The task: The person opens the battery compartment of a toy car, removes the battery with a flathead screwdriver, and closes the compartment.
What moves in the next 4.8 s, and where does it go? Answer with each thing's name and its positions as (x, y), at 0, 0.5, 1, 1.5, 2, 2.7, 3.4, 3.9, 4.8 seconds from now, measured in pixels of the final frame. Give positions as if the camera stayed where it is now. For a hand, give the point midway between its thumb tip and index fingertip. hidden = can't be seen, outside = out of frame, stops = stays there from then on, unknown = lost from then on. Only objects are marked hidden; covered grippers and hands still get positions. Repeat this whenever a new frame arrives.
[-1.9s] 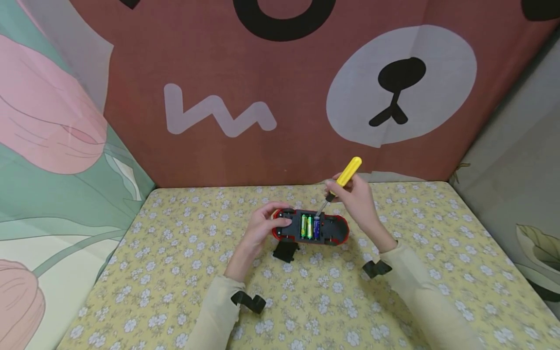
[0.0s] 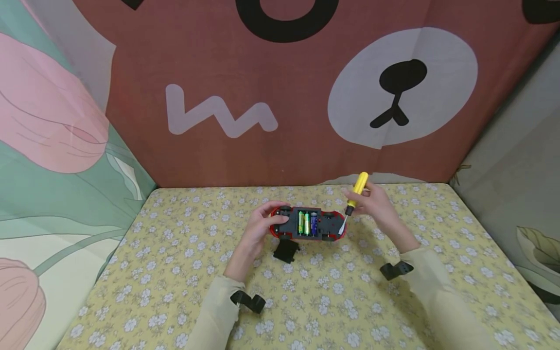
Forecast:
yellow-handled screwdriver: (356, 193) (362, 198) (365, 206) (370, 209) (370, 217) (369, 220) (368, 224) stops
right hand: (351, 189) (357, 195) (362, 202) (368, 205) (371, 213) (371, 217) (371, 221) (370, 202) (334, 191)

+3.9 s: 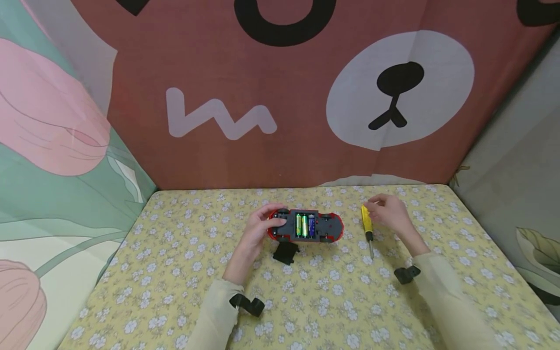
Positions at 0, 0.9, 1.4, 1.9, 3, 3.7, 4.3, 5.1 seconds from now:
right hand: (369, 203) (333, 192) (309, 207) (299, 217) (301, 218) (302, 219) (300, 218) (294, 216)

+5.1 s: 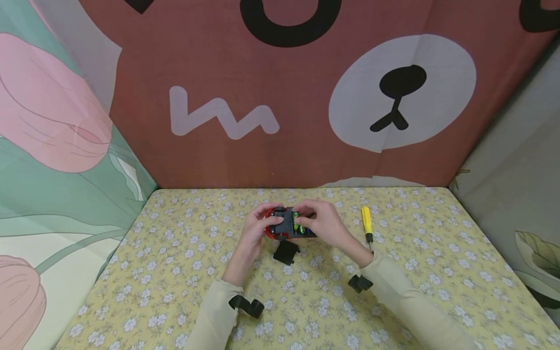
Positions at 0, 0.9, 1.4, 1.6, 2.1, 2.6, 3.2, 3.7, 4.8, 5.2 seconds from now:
green and gold battery: (297, 221) (304, 210) (317, 205) (323, 203) (334, 202) (340, 200) (346, 198) (349, 199) (351, 209) (344, 215)
green and gold battery: (302, 228) (299, 221) (298, 220) (298, 220) (298, 221) (298, 220) (296, 220) (294, 218) (290, 217) (290, 215)
left hand: (284, 211) (282, 210) (280, 209) (280, 210) (280, 210) (280, 209) (279, 210) (277, 209) (271, 207) (271, 205)
right hand: (295, 217) (304, 201) (319, 196) (325, 195) (335, 193) (342, 190) (350, 189) (353, 189) (353, 201) (346, 207)

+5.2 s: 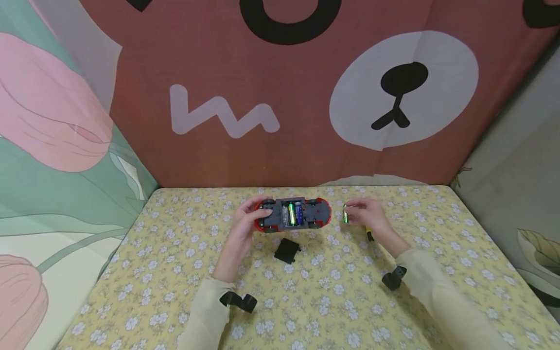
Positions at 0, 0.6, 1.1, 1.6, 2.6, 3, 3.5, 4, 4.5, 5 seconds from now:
green and gold battery: (346, 214) (338, 225) (335, 229) stops
right hand: (347, 206) (339, 217) (336, 222) (338, 215) (325, 186) (311, 196) (301, 211) (298, 218) (296, 223) (297, 224)

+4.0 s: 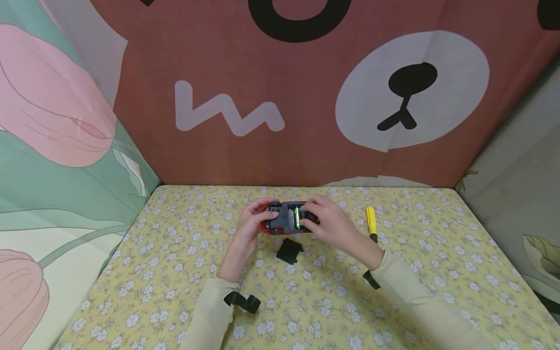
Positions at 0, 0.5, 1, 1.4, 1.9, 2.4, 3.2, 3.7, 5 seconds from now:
green and gold battery: (297, 217) (297, 218) (298, 217) (298, 221) (297, 221) (297, 225) (309, 207) (321, 203) (344, 202)
right hand: (302, 218) (299, 223) (300, 224) (300, 225) (298, 229) (296, 234) (313, 202) (325, 193) (348, 190)

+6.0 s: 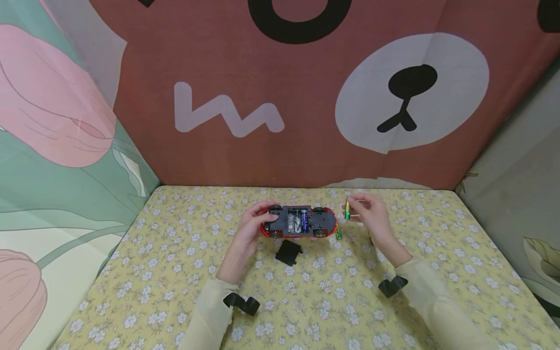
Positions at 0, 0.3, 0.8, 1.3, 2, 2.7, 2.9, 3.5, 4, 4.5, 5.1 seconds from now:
green and gold battery: (347, 209) (346, 213) (345, 217) (346, 222) (345, 230) (342, 232) stops
right hand: (350, 199) (350, 203) (349, 206) (349, 210) (347, 219) (342, 223) (342, 223) (345, 206) (339, 196) (324, 200) (312, 206)

